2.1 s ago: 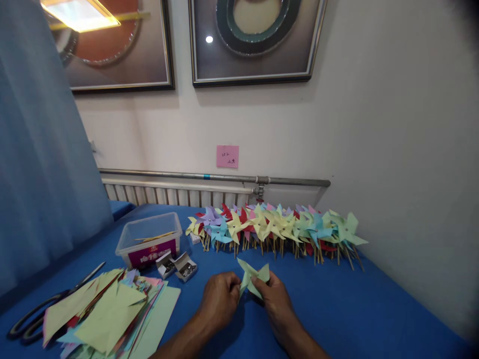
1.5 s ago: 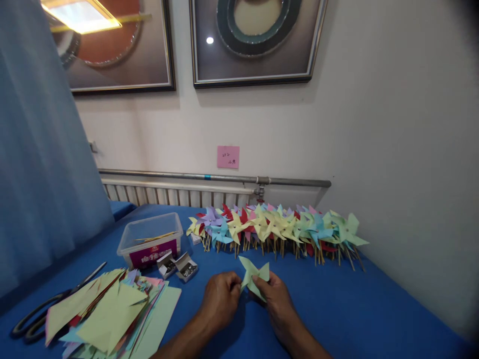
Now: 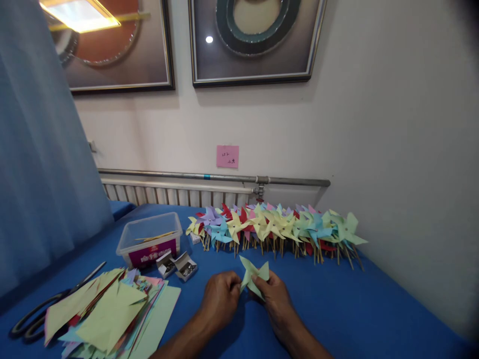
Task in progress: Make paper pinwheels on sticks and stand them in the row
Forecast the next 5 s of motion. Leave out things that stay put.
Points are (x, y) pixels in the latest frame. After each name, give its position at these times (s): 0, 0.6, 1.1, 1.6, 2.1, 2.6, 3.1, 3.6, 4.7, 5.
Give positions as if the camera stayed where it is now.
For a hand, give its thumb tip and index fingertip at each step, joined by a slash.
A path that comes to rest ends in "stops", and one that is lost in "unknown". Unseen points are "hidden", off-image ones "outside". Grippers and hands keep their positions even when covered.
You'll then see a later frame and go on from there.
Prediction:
light green paper pinwheel: (254, 275) (254, 275) (255, 269) (257, 264) (246, 247) (237, 240) (239, 247) (240, 248) (255, 223) (256, 224)
thin wooden stick: hidden hidden (242, 284) (239, 280) (236, 270) (238, 272) (239, 278) (242, 279) (257, 245) (256, 244)
left hand: (235, 286)/(241, 292) (235, 285)/(242, 292) (232, 288)/(237, 291) (231, 286)/(234, 289) (235, 276)/(232, 279) (244, 277)/(237, 280) (244, 281)/(238, 284) (246, 281)/(239, 285) (241, 289)/(242, 293) (240, 291)/(242, 296)

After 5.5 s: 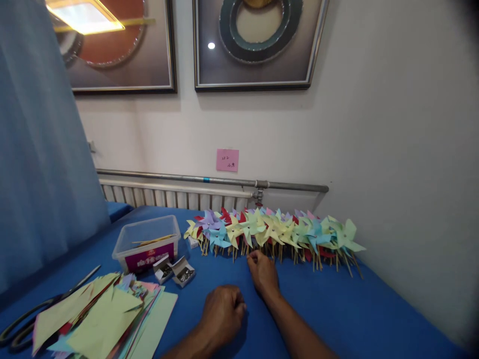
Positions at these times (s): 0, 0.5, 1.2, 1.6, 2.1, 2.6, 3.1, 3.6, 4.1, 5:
pale yellow slit paper square: (105, 322) (105, 322) (105, 322) (105, 322) (105, 322) (105, 322) (105, 322) (122, 314) (244, 296) (243, 297)
left hand: (241, 304)/(243, 309) (241, 306)/(244, 311) (241, 307)/(244, 311) (239, 305)/(240, 309) (235, 325)/(238, 326) unknown
right hand: (250, 255)/(247, 259) (249, 256)/(247, 259) (243, 260)/(243, 271) (236, 309)/(240, 328) (246, 293)/(254, 316) (232, 308)/(244, 331) (233, 309)/(245, 330) (232, 310)/(246, 331) (261, 274)/(241, 282) (251, 287)/(249, 295)

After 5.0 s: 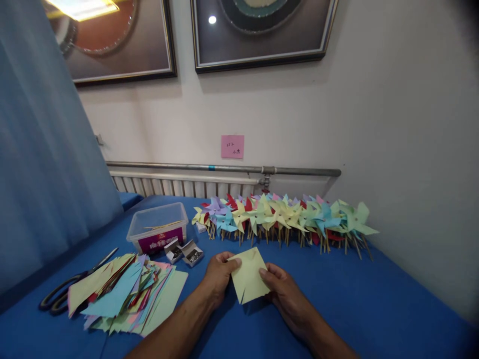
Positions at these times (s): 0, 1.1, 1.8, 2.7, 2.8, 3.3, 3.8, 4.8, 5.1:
pale yellow slit paper square: (249, 275) (254, 275) (255, 274) (259, 277) (259, 277) (259, 275) (259, 276) (254, 278) (253, 278)
left hand: (245, 259)/(235, 262) (247, 261)/(239, 264) (242, 260)/(237, 263) (243, 276)/(254, 279) (242, 276)/(254, 280) (245, 271)/(247, 273) (246, 275)/(251, 279) (253, 273)/(245, 275) (252, 272)/(246, 274)
right hand: (257, 266)/(255, 273) (258, 265)/(250, 265) (256, 265)/(249, 265) (256, 267)/(251, 267) (255, 268)/(251, 265) (256, 267)/(253, 263) unknown

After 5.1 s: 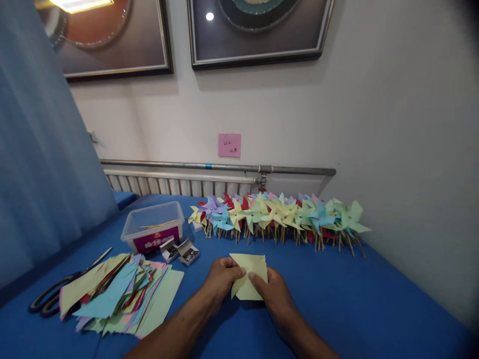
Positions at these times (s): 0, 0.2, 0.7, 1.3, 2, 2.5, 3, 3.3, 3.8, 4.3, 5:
pale yellow slit paper square: (249, 276) (247, 277) (249, 279) (248, 280) (249, 279) (248, 279) (240, 270) (239, 272) (244, 276) stops
left hand: (248, 270)/(241, 272) (248, 272)/(243, 272) (244, 274)/(244, 273) (247, 276)/(245, 274) (250, 275)/(243, 275) (249, 275)/(241, 275) (239, 264)/(237, 264) (239, 266)/(236, 265) (244, 274)/(239, 272) (242, 274)/(241, 272) (247, 265)/(242, 271)
right hand: (247, 269)/(243, 264) (246, 270)/(243, 264) (257, 256)/(249, 264) (247, 269)/(250, 270) (246, 270)/(251, 269) (245, 269)/(252, 266) (254, 262)/(250, 261) (248, 270)/(251, 248) (247, 268)/(247, 260) stops

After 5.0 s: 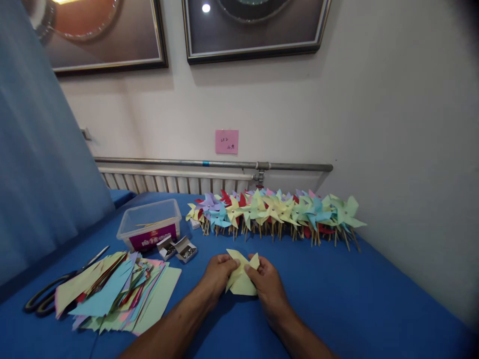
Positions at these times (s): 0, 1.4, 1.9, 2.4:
pale yellow slit paper square: (242, 272) (234, 256) (234, 256) (230, 256)
left hand: (244, 262)/(239, 268) (236, 258)/(228, 261) (236, 260)/(228, 263) (233, 254)/(226, 256)
right hand: (242, 262)/(247, 256) (235, 278)/(232, 285) (235, 271)/(234, 283) (235, 273)/(232, 278)

